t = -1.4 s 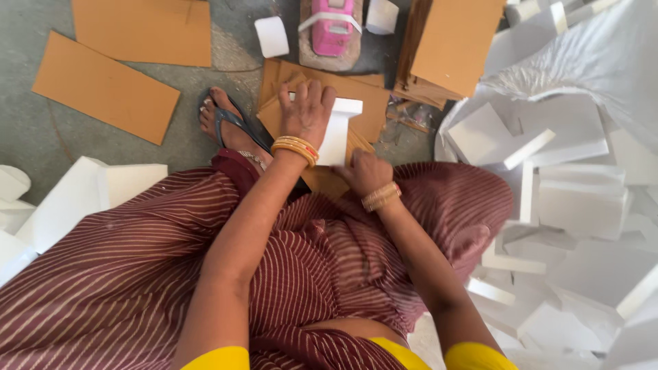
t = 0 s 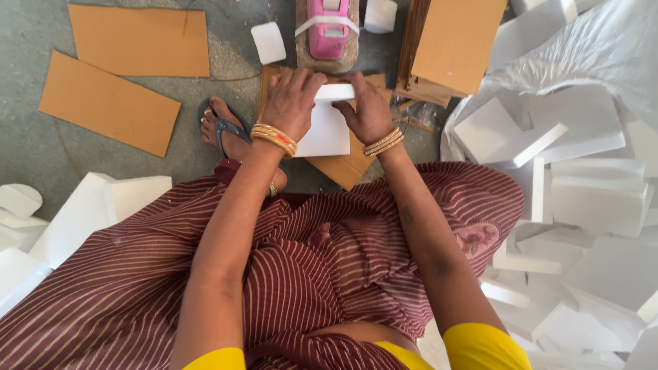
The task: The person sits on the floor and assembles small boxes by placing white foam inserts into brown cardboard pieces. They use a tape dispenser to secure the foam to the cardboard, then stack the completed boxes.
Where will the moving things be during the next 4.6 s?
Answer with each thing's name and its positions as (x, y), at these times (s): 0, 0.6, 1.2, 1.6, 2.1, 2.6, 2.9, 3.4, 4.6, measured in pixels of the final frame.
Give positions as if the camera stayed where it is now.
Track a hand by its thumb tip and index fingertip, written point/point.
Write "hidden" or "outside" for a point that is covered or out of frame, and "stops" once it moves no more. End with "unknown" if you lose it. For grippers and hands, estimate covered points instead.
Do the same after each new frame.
white L-shaped foam insert: (327, 122) (322, 116) (315, 118) (319, 116) (321, 119) (324, 108) (324, 108) (341, 80) (320, 92)
brown cardboard piece: (459, 43) (459, 43) (459, 43) (459, 43) (453, 27) outside (381, 60) (317, 127) (325, 126)
left hand: (309, 105)/(320, 76) (314, 118)/(284, 80) (302, 101)/(283, 80) (309, 99)/(300, 81) (310, 101)/(301, 86) (322, 84)/(310, 64) (320, 80)/(314, 71) (332, 84)/(322, 75) (326, 122)/(275, 92)
right hand: (334, 104)/(344, 77) (332, 105)/(349, 69) (325, 100)/(341, 70) (351, 102)/(356, 61) (454, 90)/(442, 40) (468, 60)/(457, 21) (413, 109)/(402, 91) (340, 146)/(316, 120) (334, 104)/(338, 85)

